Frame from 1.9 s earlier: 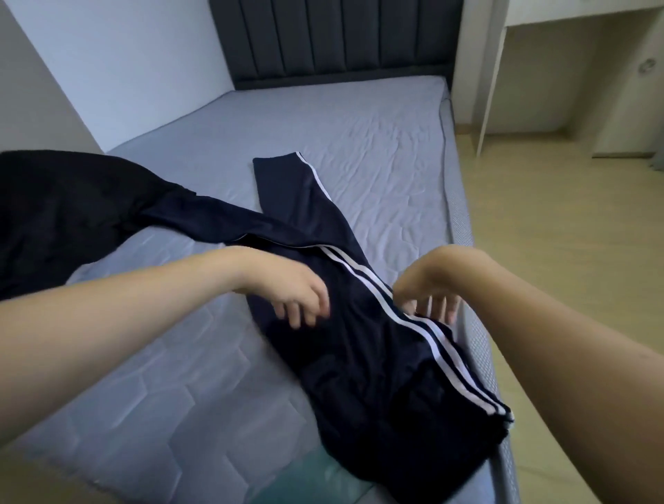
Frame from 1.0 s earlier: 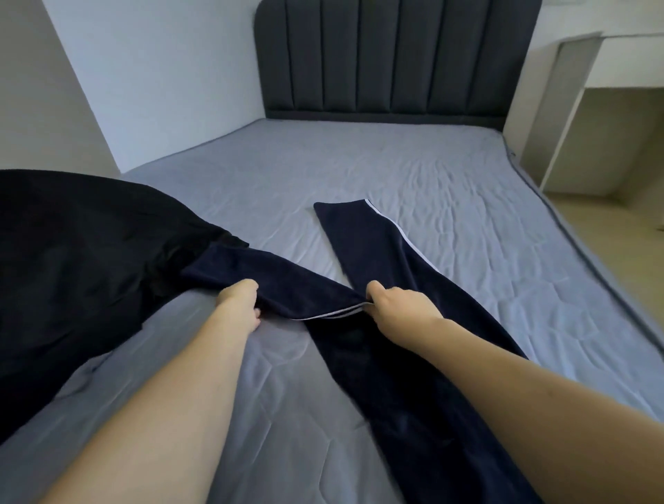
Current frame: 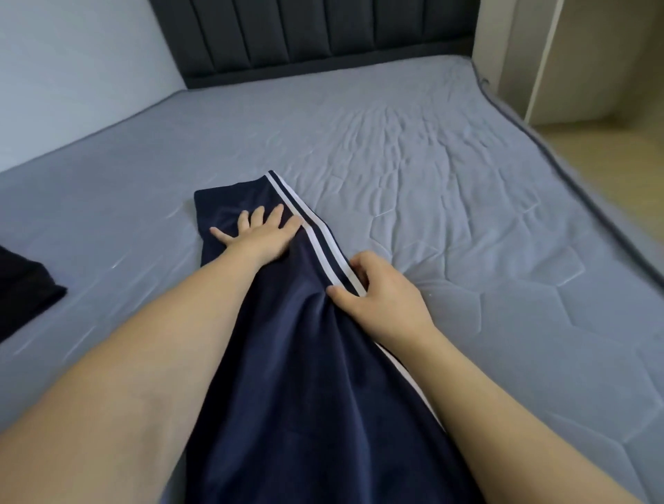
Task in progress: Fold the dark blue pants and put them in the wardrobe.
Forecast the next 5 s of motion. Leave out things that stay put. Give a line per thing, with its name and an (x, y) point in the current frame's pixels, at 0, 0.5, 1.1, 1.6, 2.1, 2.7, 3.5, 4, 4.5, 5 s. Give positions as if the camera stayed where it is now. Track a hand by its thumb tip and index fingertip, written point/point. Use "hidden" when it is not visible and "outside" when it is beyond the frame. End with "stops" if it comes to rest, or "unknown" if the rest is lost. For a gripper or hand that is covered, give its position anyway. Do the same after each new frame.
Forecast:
dark blue pants with white stripes: (316, 400) (335, 466) outside hidden hidden hidden outside (306, 348) (265, 402) hidden
left hand: (298, 217)/(278, 208) (282, 367)/(254, 321) (289, 438)/(262, 376) unknown
right hand: (330, 287)/(348, 278) (329, 286)/(341, 271) outside unknown

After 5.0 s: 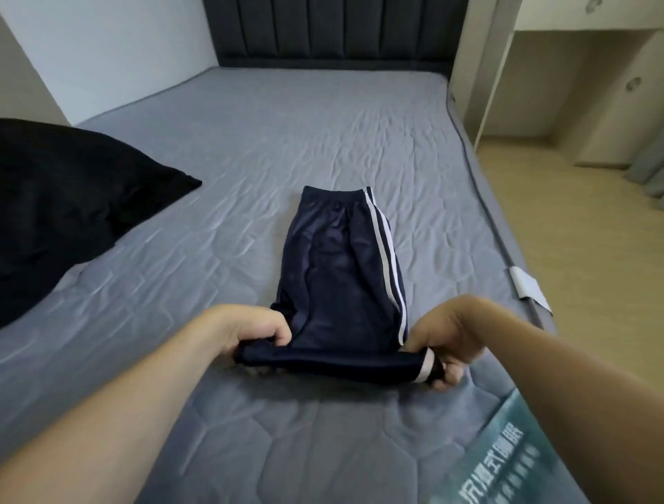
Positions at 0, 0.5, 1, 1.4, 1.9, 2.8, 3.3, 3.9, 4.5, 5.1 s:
dark blue pants with white stripes: (340, 286) (332, 307) (332, 311) (334, 311) (327, 312) (332, 309) (339, 283) (341, 249) (343, 256) (344, 267)
left hand: (278, 353)/(279, 359) (278, 305)/(263, 320) (279, 315)/(262, 324) (278, 313)/(258, 316) (268, 313)/(251, 321) (293, 284)/(254, 280) (314, 215)/(298, 219) (329, 189)/(322, 199) (326, 193)/(315, 195) (339, 252)/(330, 224)
right hand: (394, 361)/(407, 382) (395, 368)/(393, 369) (381, 410)/(378, 406) (415, 412)/(421, 407) (365, 422)/(369, 416) (375, 317)/(372, 319) (366, 219)/(373, 221) (367, 193)/(374, 200) (357, 188)/(362, 190) (359, 197)/(364, 184)

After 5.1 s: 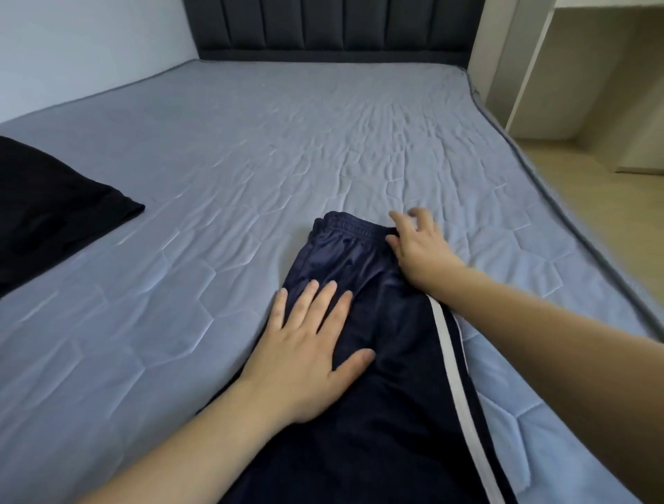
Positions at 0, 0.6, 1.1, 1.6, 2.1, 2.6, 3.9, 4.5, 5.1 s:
dark blue pants with white stripes: (368, 358) (362, 472) outside (357, 386) (364, 297) (361, 293) (377, 372) (385, 373) (383, 365)
left hand: (365, 351)/(344, 287) (325, 491)/(327, 395) outside (226, 336)/(225, 349) (301, 219)/(290, 229) (304, 215)/(307, 247) (291, 396)/(290, 381) (287, 355)/(276, 335) (291, 356)/(280, 345)
right hand: (386, 234)/(392, 213) (427, 476)/(409, 378) outside (488, 363)/(462, 361) (433, 235)/(432, 241) (428, 233)/(437, 253) (519, 472)/(538, 491) (553, 420)/(570, 460) (510, 477)/(523, 482)

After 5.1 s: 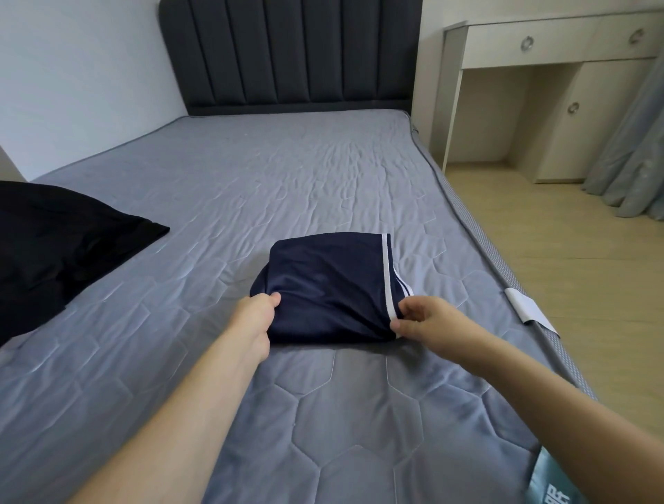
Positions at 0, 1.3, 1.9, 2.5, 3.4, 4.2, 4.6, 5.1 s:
left hand: (280, 294)/(273, 295) (300, 251)/(301, 261) unknown
right hand: (389, 325)/(399, 330) (345, 235)/(347, 254) unknown

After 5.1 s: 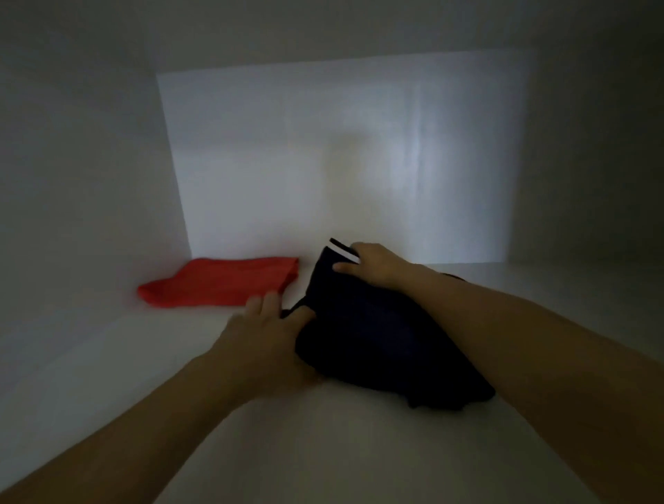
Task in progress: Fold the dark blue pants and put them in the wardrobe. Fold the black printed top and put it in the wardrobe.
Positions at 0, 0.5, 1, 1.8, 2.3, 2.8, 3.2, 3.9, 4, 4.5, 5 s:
dark blue pants with white stripes: (384, 333) (372, 295) (355, 281) (347, 290) (347, 290) hidden hidden hidden hidden hidden hidden
left hand: (320, 375)/(313, 316) (353, 324)/(355, 287) (348, 308)/(337, 276) (370, 338)/(358, 296) unknown
right hand: (333, 268)/(349, 268) (376, 292)/(392, 276) (359, 282)/(374, 267) (420, 338)/(437, 311) unknown

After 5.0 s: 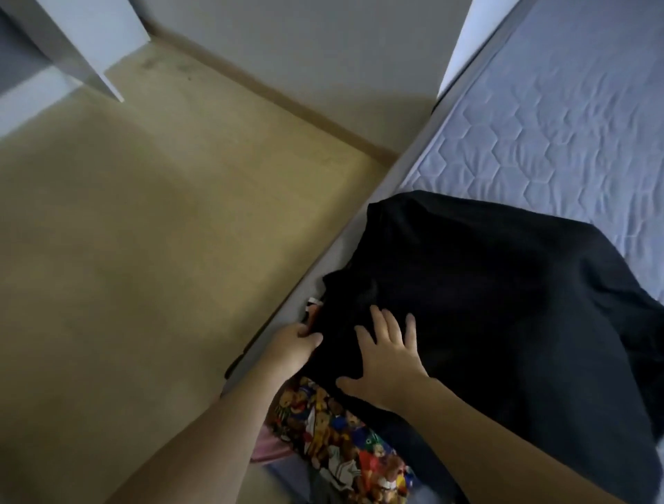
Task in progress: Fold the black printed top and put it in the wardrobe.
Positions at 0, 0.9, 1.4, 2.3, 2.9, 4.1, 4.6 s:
black top with teddy bear print: (482, 348) (654, 415) outside hidden hidden outside outside

